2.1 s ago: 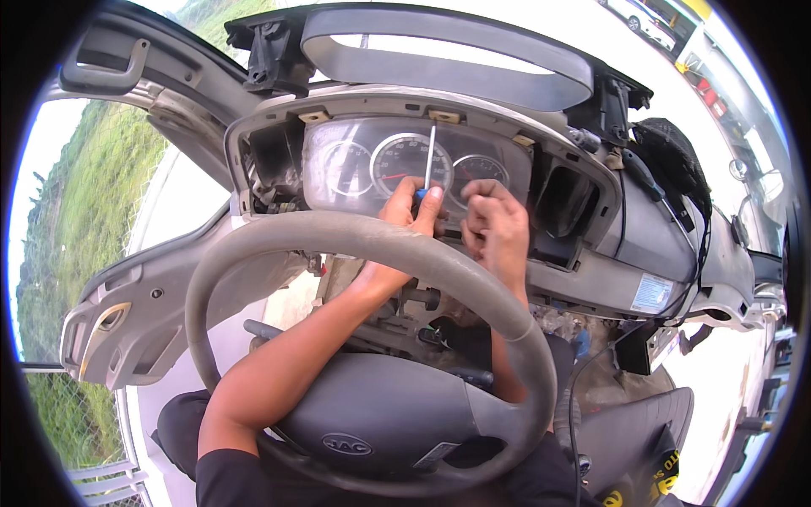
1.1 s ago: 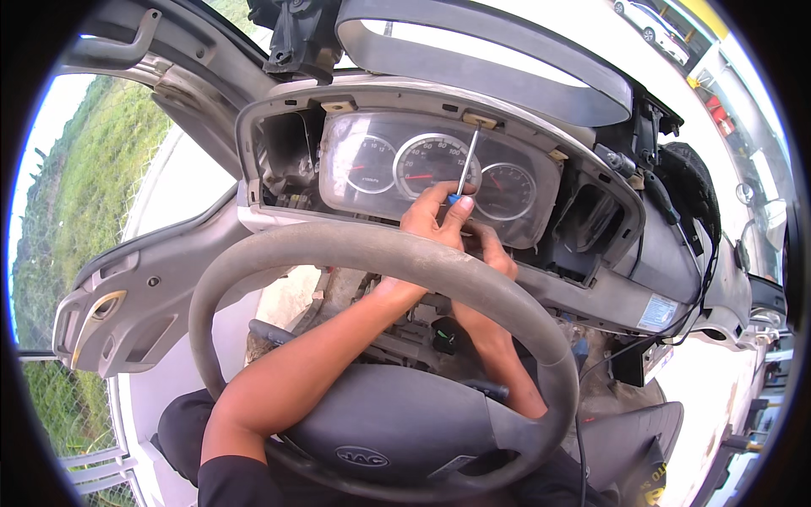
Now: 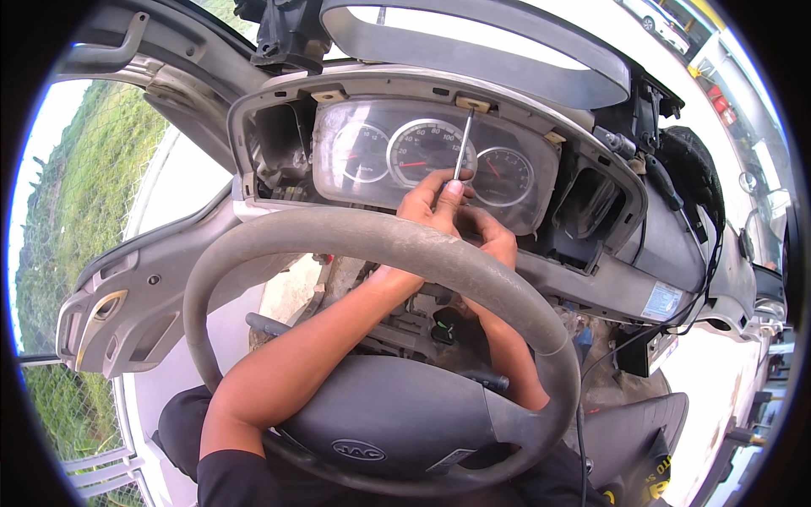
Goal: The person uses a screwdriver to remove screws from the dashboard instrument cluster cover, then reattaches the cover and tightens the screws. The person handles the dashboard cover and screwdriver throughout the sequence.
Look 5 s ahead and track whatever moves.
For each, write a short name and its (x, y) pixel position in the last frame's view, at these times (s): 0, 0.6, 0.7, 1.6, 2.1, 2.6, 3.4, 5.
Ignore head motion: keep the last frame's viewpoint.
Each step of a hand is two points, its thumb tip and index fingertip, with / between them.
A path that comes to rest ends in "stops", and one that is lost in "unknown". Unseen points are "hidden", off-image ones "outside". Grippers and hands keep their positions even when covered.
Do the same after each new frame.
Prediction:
left hand: (459, 181)/(468, 176) (467, 181)/(460, 177) (469, 180)/(449, 171) (464, 179)/(450, 186) (457, 164)/(456, 177) (443, 166)/(467, 179) (461, 170)/(457, 183) (463, 177)/(460, 180)
right hand: (440, 223)/(451, 210) (443, 216)/(452, 207) (442, 214)/(450, 209) (436, 212)/(452, 215) (435, 218)/(448, 219) (443, 223)/(448, 226) (438, 221)/(437, 217) (435, 223)/(443, 222)

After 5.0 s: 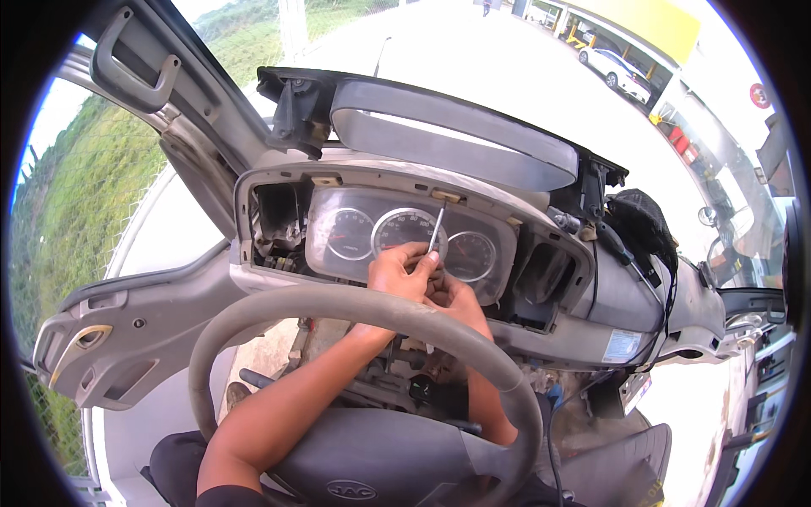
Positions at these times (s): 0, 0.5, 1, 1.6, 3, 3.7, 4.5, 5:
blue and black screwdriver: (428, 257) (429, 266) (427, 252) (427, 268) (427, 265) (422, 268) (417, 283) (368, 269)
left hand: (438, 254)/(435, 255) (424, 241)/(438, 235) (431, 249)/(433, 249) (429, 243)/(439, 244) (439, 236)/(438, 195) (441, 200)/(444, 203) (444, 206)/(446, 218) (443, 268)/(444, 278)
right hand: (414, 293)/(420, 292) (422, 288)/(415, 292) (412, 285)/(413, 283) (411, 288)/(415, 296) (410, 274)/(411, 285) (413, 279)/(408, 291) (468, 240)/(449, 248) (460, 248)/(435, 250)

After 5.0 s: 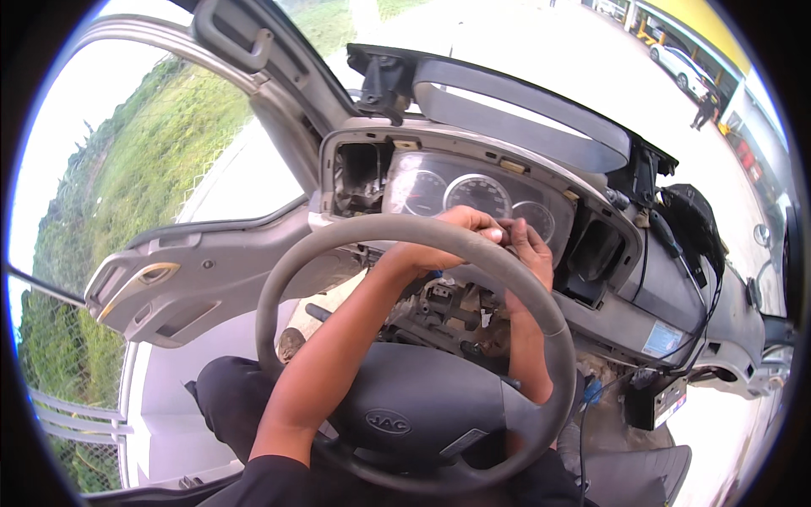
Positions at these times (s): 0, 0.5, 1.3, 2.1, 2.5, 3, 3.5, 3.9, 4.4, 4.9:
blue and black screwdriver: (438, 231) (399, 218) (395, 201) (396, 205) (399, 203) (389, 201) (386, 197) stops
left hand: (505, 231)/(506, 243) (396, 155)/(412, 156) (400, 173)/(407, 174) (402, 178)/(408, 174) (402, 179)/(399, 181) (381, 216)/(380, 222) (395, 219)/(392, 224) (369, 208)/(376, 220) (372, 209)/(385, 215) (396, 220)/(395, 223)
right hand: (522, 218)/(500, 219) (436, 217)/(428, 236) (389, 217)/(381, 218) (389, 221)/(383, 220) (391, 213)/(387, 217) (384, 203)/(384, 217) (379, 196)/(385, 210) (379, 197)/(377, 211) (392, 187)/(388, 207) (380, 193)/(386, 208)

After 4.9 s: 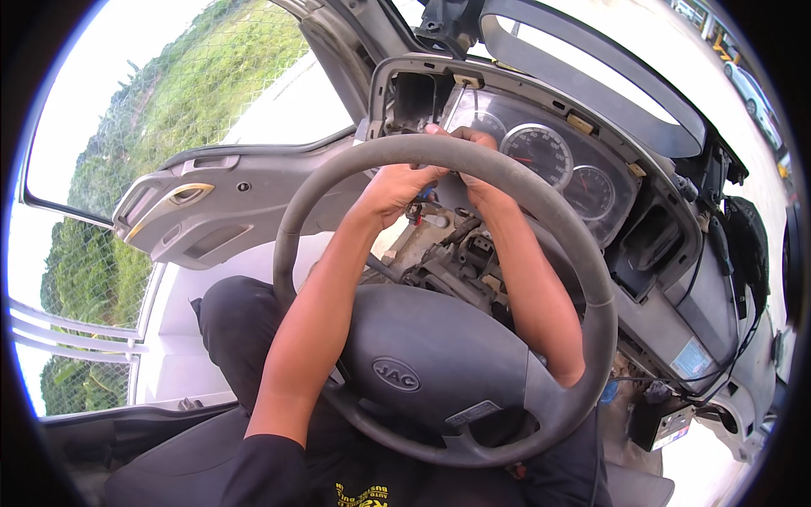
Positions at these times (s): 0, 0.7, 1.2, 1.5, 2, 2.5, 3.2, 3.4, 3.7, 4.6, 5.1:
blue and black screwdriver: (435, 129) (431, 129) (434, 129) (432, 132) (439, 123) (437, 141) (443, 147) (437, 158) (455, 165) (430, 175) (420, 160)
left hand: (443, 156)/(441, 160) (441, 156)/(437, 156) (434, 149)/(439, 156) (419, 140)/(429, 151) (433, 130)/(434, 152) (443, 136)/(437, 159) (452, 148)/(441, 162) (450, 163)/(434, 173) (437, 189)/(437, 182) (436, 184)/(431, 179) (425, 171)/(421, 169)
right hand: (430, 126)/(434, 144) (423, 126)/(430, 145) (431, 124)/(433, 144) (439, 124)/(434, 143) (435, 112)/(429, 134) (466, 85)/(462, 94) (466, 85)/(467, 91) (460, 92)/(459, 97) (512, 121)/(503, 133) (580, 467)/(579, 481) (482, 493)/(484, 491)

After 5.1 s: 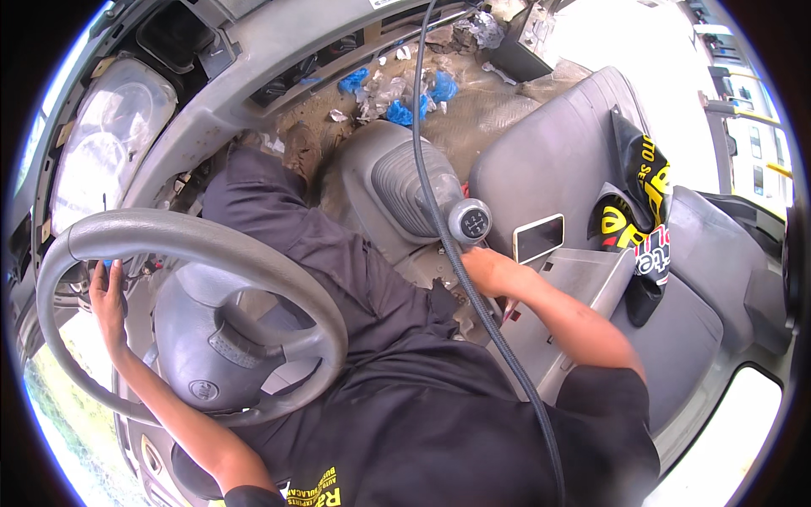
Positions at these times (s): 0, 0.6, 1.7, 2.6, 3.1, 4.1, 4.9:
blue and black screwdriver: (108, 264) (104, 254) (98, 272) (83, 195) (105, 110) (137, 95) (127, 105)
left hand: (114, 261)/(117, 259) (107, 282)/(108, 276) (103, 286)/(104, 282) (88, 189)/(72, 175) (104, 116)/(91, 93) (148, 122)/(147, 101) (146, 129)/(148, 109)
right hand: (473, 279)/(472, 275) (458, 274)/(451, 272) (471, 269)/(464, 268) (213, 103)/(201, 94) (121, 125)/(104, 95) (119, 113)/(122, 74) (92, 122)/(109, 83)

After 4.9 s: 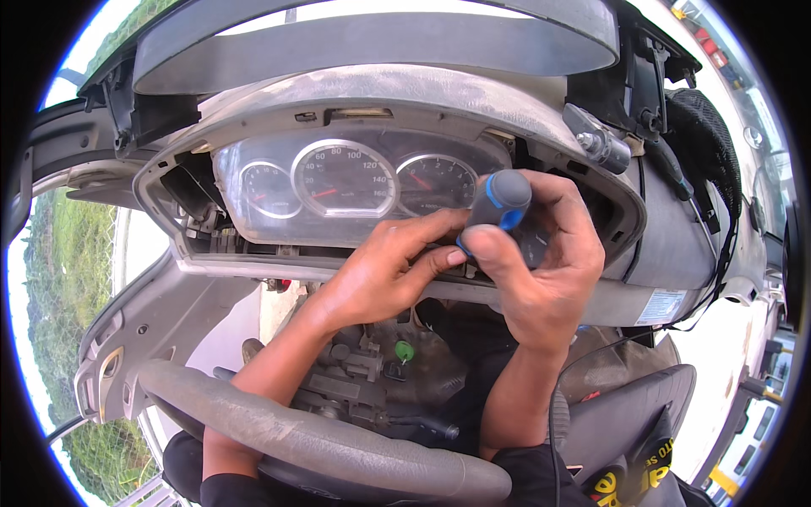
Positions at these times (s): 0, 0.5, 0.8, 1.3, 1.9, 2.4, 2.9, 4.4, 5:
blue and black screwdriver: (482, 226) (476, 232) (472, 233) (466, 234) (480, 231) (486, 239) (491, 228) (490, 234) (501, 234)
left hand: (458, 255)/(469, 225) (467, 255)/(466, 233) (466, 263)/(469, 243) (468, 260)/(455, 232) (452, 263)/(442, 245) (434, 254)/(438, 240) (434, 264)/(442, 252) (436, 273)/(430, 267) (435, 270)/(440, 259)
right hand: (464, 224)/(502, 184) (519, 150)/(477, 194) (485, 226)/(493, 273) (552, 199)/(463, 162) (557, 237)/(485, 144) (570, 245)/(481, 166) (550, 246)/(493, 173) (580, 222)/(464, 163) (556, 257)/(490, 152)

